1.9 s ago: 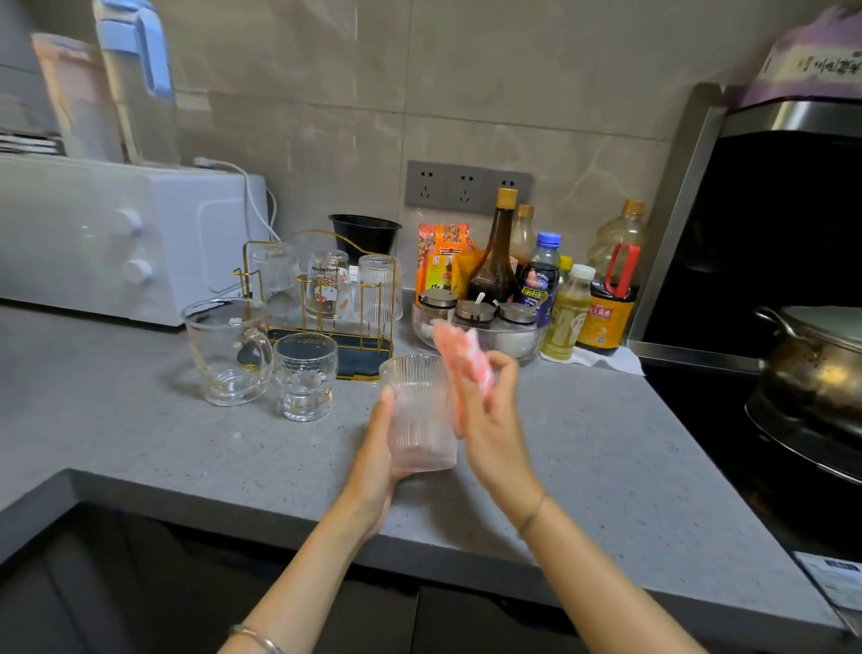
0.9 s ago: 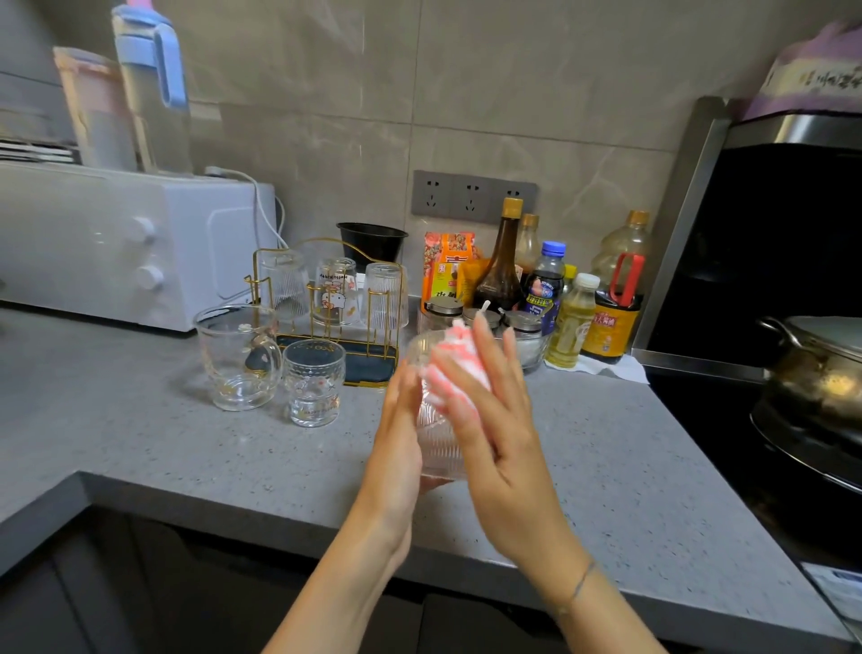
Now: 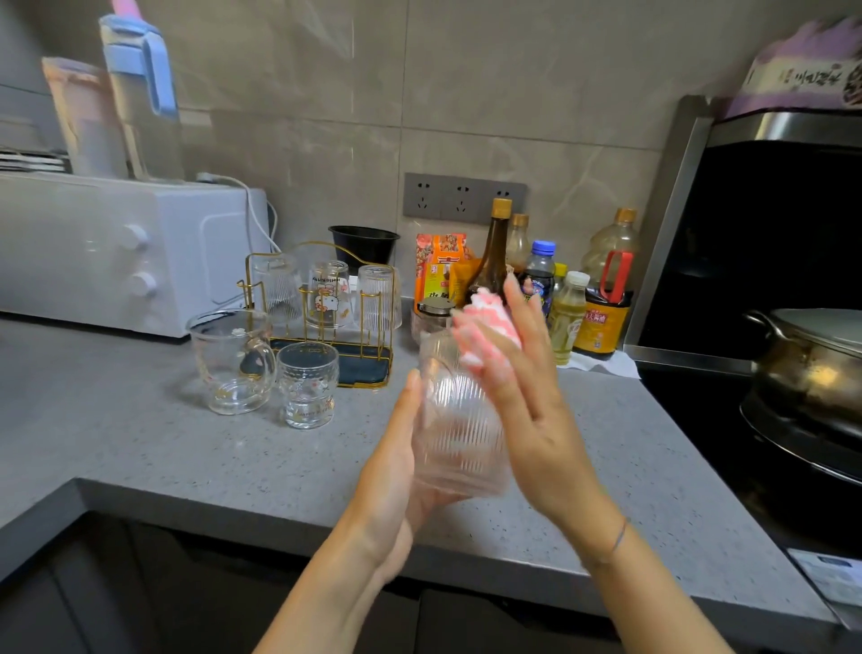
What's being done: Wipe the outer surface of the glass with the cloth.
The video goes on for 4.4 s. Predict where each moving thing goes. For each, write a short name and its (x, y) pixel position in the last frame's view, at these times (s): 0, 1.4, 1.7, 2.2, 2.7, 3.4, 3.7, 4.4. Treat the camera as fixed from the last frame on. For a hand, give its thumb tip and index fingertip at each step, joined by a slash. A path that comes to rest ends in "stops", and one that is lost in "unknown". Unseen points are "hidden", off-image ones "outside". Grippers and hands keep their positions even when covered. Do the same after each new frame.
ribbed clear drinking glass: (462, 413) (444, 402) (462, 427) (448, 410) (456, 415) (458, 407) (481, 434) (465, 408)
pink and white striped cloth: (486, 332) (440, 433) (488, 356) (457, 401) (478, 355) (453, 420) (509, 353) (459, 415)
left hand: (420, 371)/(479, 372) (406, 360)/(477, 378) (434, 375)/(487, 382) (407, 366)/(474, 376) (434, 368)/(479, 375) (427, 388)/(480, 393) (457, 387)/(506, 402) (431, 375)/(487, 387)
right hand: (482, 351)/(456, 308) (443, 455)/(407, 411) (480, 378)/(454, 334) (458, 432)/(427, 380) (469, 380)/(444, 333) (446, 429)/(426, 379) (501, 364)/(480, 321) (468, 422)/(434, 374)

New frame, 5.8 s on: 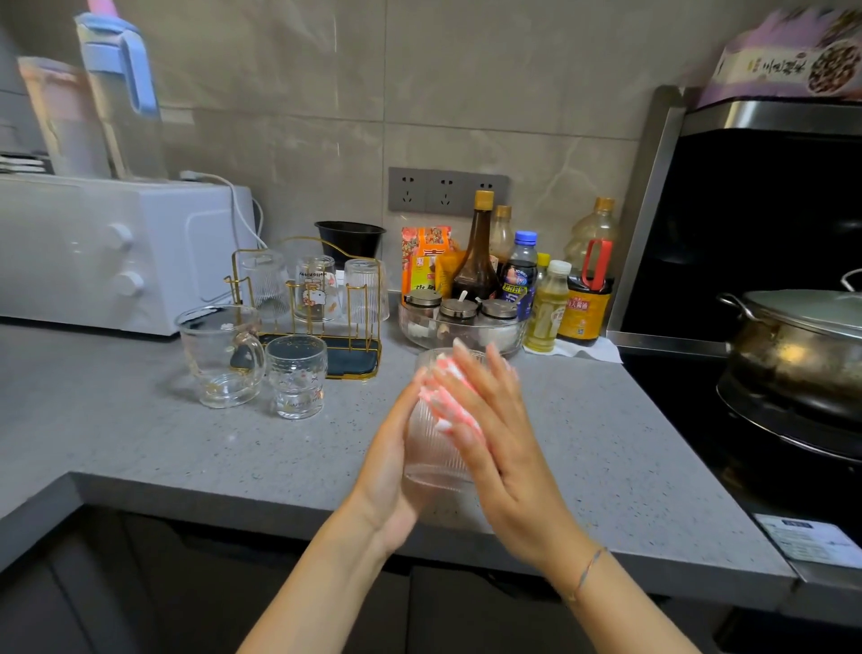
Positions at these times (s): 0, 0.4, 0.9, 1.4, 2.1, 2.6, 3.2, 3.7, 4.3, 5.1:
ribbed clear drinking glass: (450, 418) (449, 401) (442, 412) (444, 416) (428, 403) (433, 420) (426, 406) (422, 396) (437, 412) (446, 411)
pink and white striped cloth: (450, 395) (433, 428) (438, 404) (453, 381) (421, 440) (449, 356) (430, 402) (423, 408) (458, 354) (469, 365)
left hand: (423, 375)/(473, 376) (418, 362)/(473, 375) (411, 373)/(470, 382) (411, 374)/(472, 389) (387, 356)/(462, 380) (401, 369)/(464, 382) (391, 363)/(459, 377) (382, 347)/(454, 369) (401, 367)/(469, 380) (425, 379)/(477, 394)
right hand: (461, 408)/(432, 360) (432, 442)/(403, 388) (440, 415)/(409, 371) (454, 392)/(424, 348) (423, 455)/(399, 400) (445, 374)/(425, 328) (431, 413)/(406, 365) (426, 430)/(404, 377) (452, 363)/(434, 319) (458, 376)/(462, 314)

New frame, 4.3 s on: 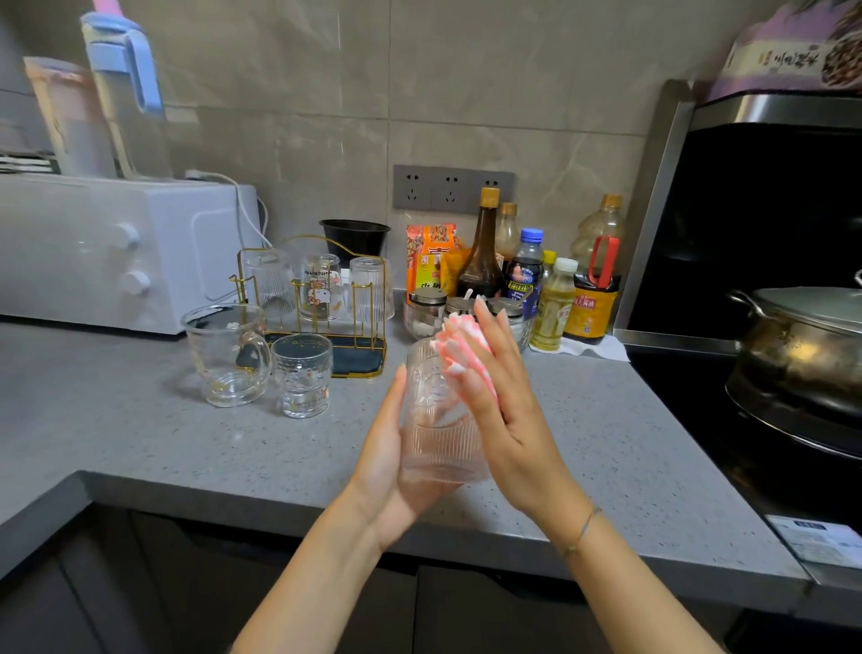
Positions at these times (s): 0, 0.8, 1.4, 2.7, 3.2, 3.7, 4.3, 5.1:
ribbed clear drinking glass: (444, 411) (454, 411) (454, 426) (470, 424) (456, 416) (473, 416) (455, 405) (478, 408)
pink and white striped cloth: (466, 353) (478, 365) (463, 409) (473, 421) (489, 409) (475, 411) (471, 410) (484, 405)
left hand: (408, 366)/(476, 380) (432, 378)/(485, 394) (443, 393)/(478, 407) (470, 395)/(447, 391) (456, 388)/(431, 380) (455, 367)/(448, 374) (417, 360)/(436, 376) (430, 360)/(458, 382)
right hand: (460, 362)/(442, 318) (467, 376)/(470, 313) (466, 346)/(460, 370) (455, 483)/(431, 421) (485, 446)/(462, 402) (463, 414)/(439, 399) (449, 450)/(440, 403) (469, 415)/(450, 390)

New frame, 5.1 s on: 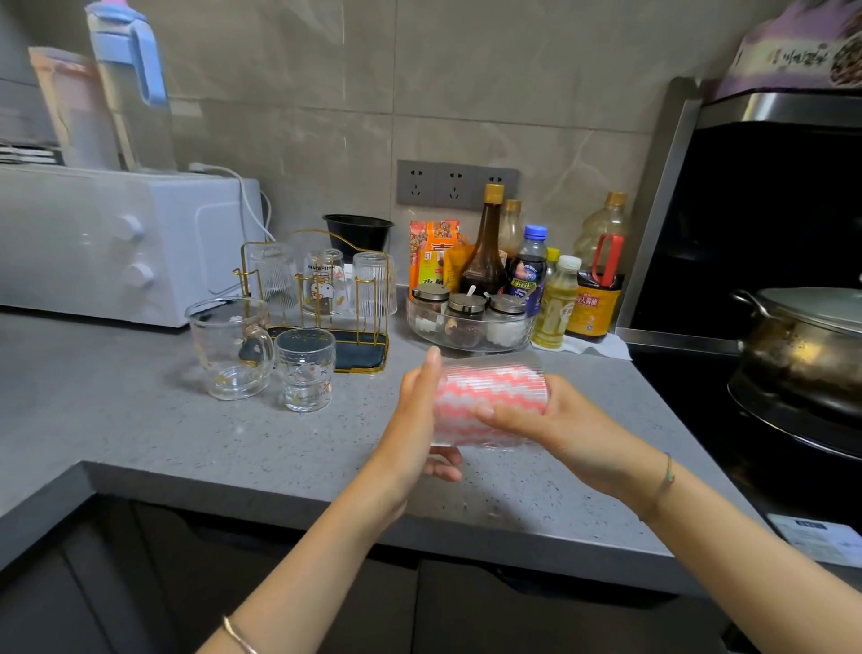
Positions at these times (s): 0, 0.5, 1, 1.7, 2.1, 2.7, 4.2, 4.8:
ribbed clear drinking glass: (481, 403) (469, 393) (479, 393) (478, 397) (478, 390) (471, 390) (481, 390) (459, 382)
pink and white striped cloth: (488, 401) (481, 390) (483, 390) (484, 393) (487, 383) (480, 381) (488, 380) (482, 377)
left hand: (434, 355)/(461, 377) (426, 354)/(435, 370) (424, 351)/(448, 333) (452, 370)/(447, 361) (438, 352)/(441, 328) (452, 375)/(439, 341) (447, 345)/(455, 350) (455, 359)/(437, 346)
right hand: (473, 410)/(453, 385) (457, 423)/(448, 375) (473, 397)/(452, 362) (469, 435)/(443, 375) (461, 404)/(459, 365) (456, 416)/(436, 368) (466, 402)/(446, 358) (462, 413)/(450, 364)

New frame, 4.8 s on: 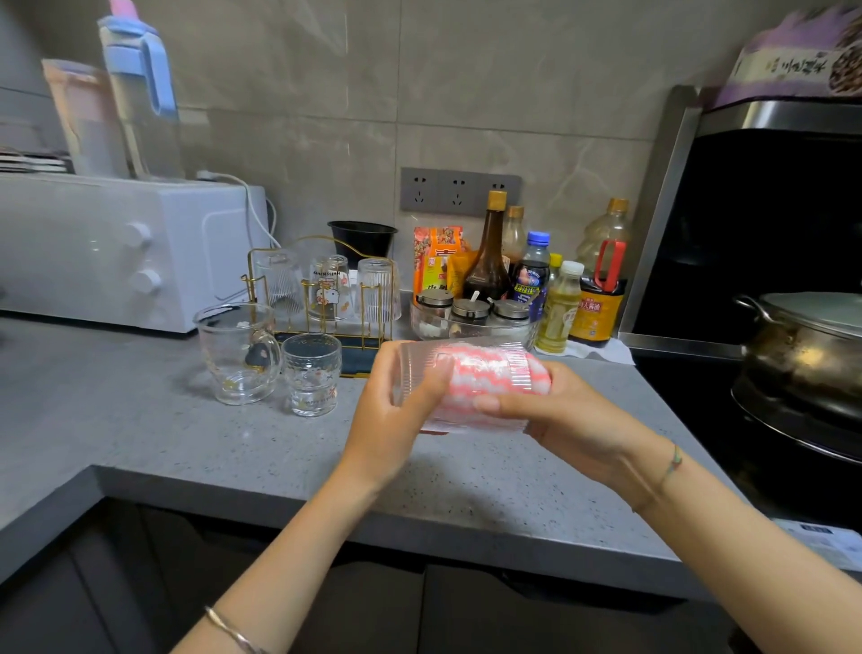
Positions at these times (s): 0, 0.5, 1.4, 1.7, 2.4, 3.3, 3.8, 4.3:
ribbed clear drinking glass: (466, 387) (481, 387) (481, 392) (482, 393) (481, 404) (479, 390) (472, 434) (449, 436)
pink and white striped cloth: (489, 382) (491, 382) (488, 389) (493, 388) (492, 399) (507, 383) (485, 421) (505, 383)
left hand: (462, 364)/(444, 351) (456, 347)/(455, 344) (459, 376)/(452, 345) (450, 353)/(457, 353) (459, 365)/(452, 378) (480, 381)/(459, 363) (456, 360)/(490, 411) (457, 401)/(464, 395)
right hand: (470, 417)/(457, 369) (471, 393)/(453, 361) (473, 409)/(449, 364) (470, 403)/(455, 365) (476, 449)/(449, 393) (493, 427)/(475, 381) (495, 468)/(458, 423) (504, 362)/(481, 363)

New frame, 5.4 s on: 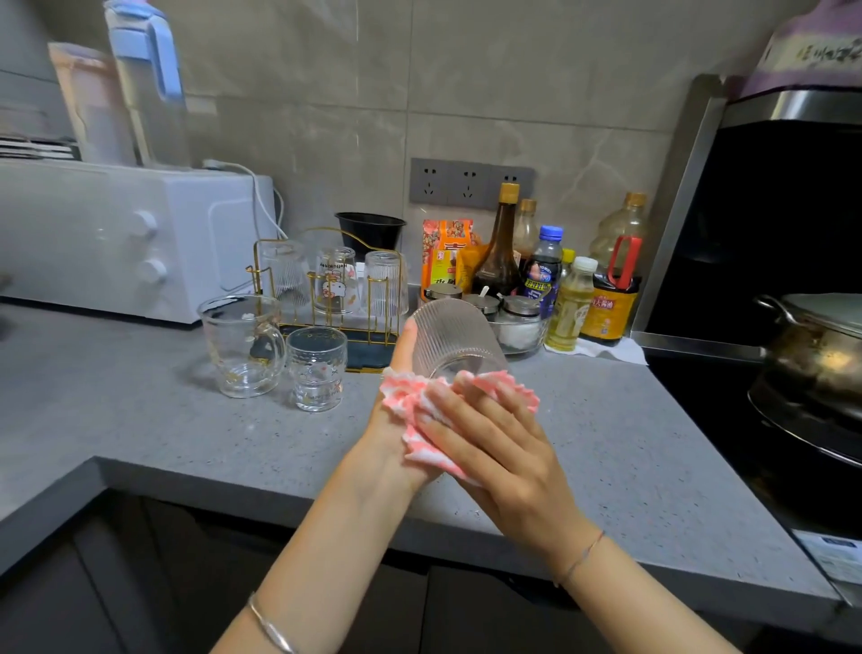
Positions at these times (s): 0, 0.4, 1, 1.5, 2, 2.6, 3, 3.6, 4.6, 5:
ribbed clear drinking glass: hidden hidden (448, 381) (457, 464) (461, 474) (494, 431) (486, 420) (489, 398) (474, 392) (488, 401)
pink and white striped cloth: hidden hidden (445, 422) (565, 353) (484, 399) (527, 390) (515, 383) (535, 358) (512, 357) (530, 366)

